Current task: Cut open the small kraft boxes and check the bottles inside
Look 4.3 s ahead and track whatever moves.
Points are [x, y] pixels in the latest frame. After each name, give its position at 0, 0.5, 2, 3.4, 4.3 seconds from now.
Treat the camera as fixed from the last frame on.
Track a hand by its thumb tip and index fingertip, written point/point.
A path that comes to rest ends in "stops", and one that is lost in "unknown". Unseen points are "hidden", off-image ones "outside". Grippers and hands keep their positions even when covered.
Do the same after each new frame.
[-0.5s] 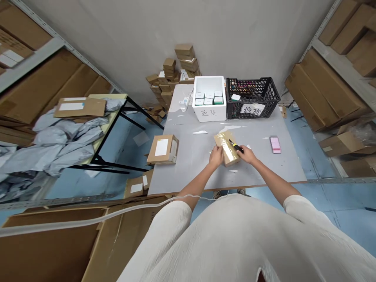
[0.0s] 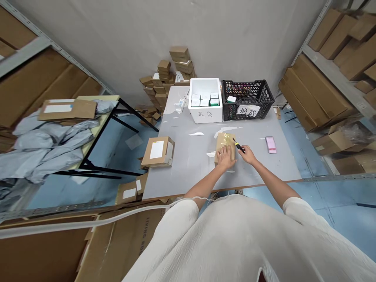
yellow and black utility knife: [239, 146] hidden [242, 148] [246, 150] [242, 153]
left hand: [235, 158]/[230, 145] [220, 162]/[226, 147] [228, 161]/[231, 153] [226, 149]/[229, 143] [227, 152]/[230, 143]

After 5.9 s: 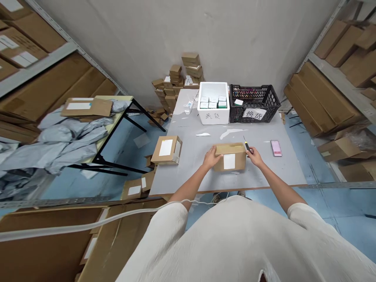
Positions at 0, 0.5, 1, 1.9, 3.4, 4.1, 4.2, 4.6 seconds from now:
small taped kraft box: [230, 157] [229, 147] [229, 150] [229, 148] [224, 146] [227, 144] stops
yellow and black utility knife: [247, 146] [245, 150] [245, 147] [245, 142] [220, 140] [232, 140] [237, 139] [253, 138]
left hand: [222, 155]/[217, 146] [219, 158]/[216, 152] [217, 157]/[214, 153] [219, 161]/[224, 152] [216, 162]/[221, 150] [217, 161]/[222, 150] stops

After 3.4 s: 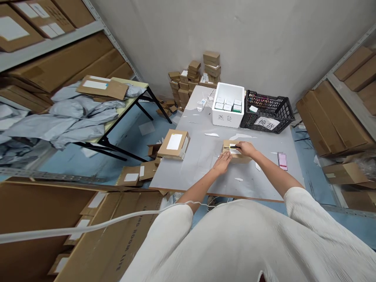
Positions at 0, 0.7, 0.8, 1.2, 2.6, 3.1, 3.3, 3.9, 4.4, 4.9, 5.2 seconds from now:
yellow and black utility knife: [234, 146] [247, 148] [252, 148] [267, 149] [266, 154] [269, 163] [269, 159] [264, 159] [269, 154] [249, 148] [252, 151]
left hand: [226, 167]/[233, 156] [227, 166]/[234, 155] [227, 165]/[235, 155] [230, 165]/[236, 156] [244, 160]/[249, 153] [244, 161]/[249, 153] [249, 154]/[250, 148] [248, 152]/[252, 145] [248, 152]/[250, 146] [238, 160]/[240, 153] [236, 157]/[236, 153]
right hand: [236, 148]/[235, 148] [250, 148]/[248, 149] [255, 148]/[253, 149] [271, 151]/[269, 152] [269, 156]/[267, 158] [268, 164]/[270, 167] [270, 161]/[270, 163] [266, 162]/[263, 158] [271, 158]/[270, 153] [251, 151]/[250, 148] [253, 154]/[253, 152]

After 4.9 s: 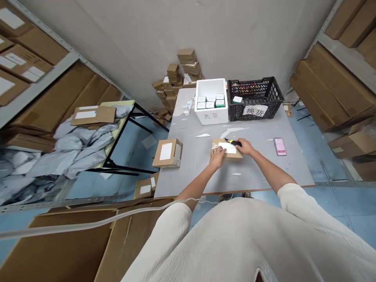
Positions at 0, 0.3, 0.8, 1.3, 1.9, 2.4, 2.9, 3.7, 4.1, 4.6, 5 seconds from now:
small taped kraft box: [227, 149] [227, 150] [227, 150] [226, 151] [222, 156] stops
yellow and black utility knife: [234, 143] [237, 145] [240, 147] [243, 149] [247, 152] [243, 151] [247, 155] [245, 158] [247, 159] [247, 158] [251, 155]
left hand: [224, 158]/[226, 150] [221, 155]/[221, 151] [235, 154]/[228, 144] [224, 164]/[231, 149] [226, 165]/[231, 156] [227, 166]/[231, 156] [227, 166]/[231, 157] [227, 167]/[231, 157] [228, 168]/[231, 157] [232, 167]/[234, 155] [236, 166]/[238, 157]
right hand: [236, 145]/[235, 142] [238, 149]/[239, 146] [239, 152]/[241, 150] [240, 148]/[243, 149] [248, 154]/[249, 155] [246, 151]/[245, 152] [249, 155]/[247, 156] [249, 159]/[248, 161] [248, 159]/[248, 162] [251, 160]/[251, 162] [255, 156]/[253, 158]

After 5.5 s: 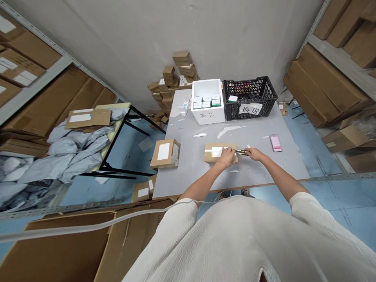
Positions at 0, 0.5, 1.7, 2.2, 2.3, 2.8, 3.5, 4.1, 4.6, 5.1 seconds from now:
yellow and black utility knife: [243, 152] [243, 154] [245, 158] [246, 156] [248, 155] [245, 156] [254, 148] [256, 150] [253, 149] [254, 154]
left hand: [233, 162]/[235, 153] [233, 162]/[235, 153] [233, 162]/[235, 153] [233, 159]/[236, 148] [233, 156]/[235, 145] [228, 151]/[230, 142] [227, 150]/[228, 143] [220, 156]/[219, 148] [220, 158]/[219, 151] [209, 156]/[212, 153]
right hand: [246, 152]/[244, 154] [246, 154]/[244, 156] [246, 159]/[246, 162] [248, 156]/[248, 158] [248, 155]/[248, 156] [246, 159]/[244, 155] [254, 153]/[255, 147] [253, 152]/[256, 151] [250, 150]/[252, 146] [233, 145]/[230, 144]

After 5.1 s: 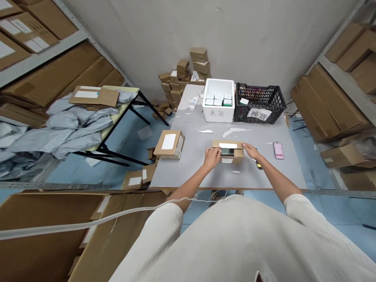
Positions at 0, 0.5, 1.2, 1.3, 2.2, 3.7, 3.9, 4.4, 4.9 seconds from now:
green and white bottle carton: hidden [225, 152] [225, 152] [225, 152] [225, 152] [223, 150] [223, 149] [220, 149] [228, 139]
left hand: [220, 152]/[222, 150] [216, 164]/[216, 157] [217, 165]/[219, 153] [217, 164]/[220, 153] [209, 161]/[210, 146] [211, 161]/[212, 139] stops
right hand: [243, 145]/[240, 144] [239, 150]/[236, 145] [239, 140]/[241, 137] [237, 143]/[238, 139] [245, 149]/[248, 140] [220, 155]/[215, 148] [219, 154]/[215, 148] [220, 154]/[217, 147] [228, 139]/[231, 130]

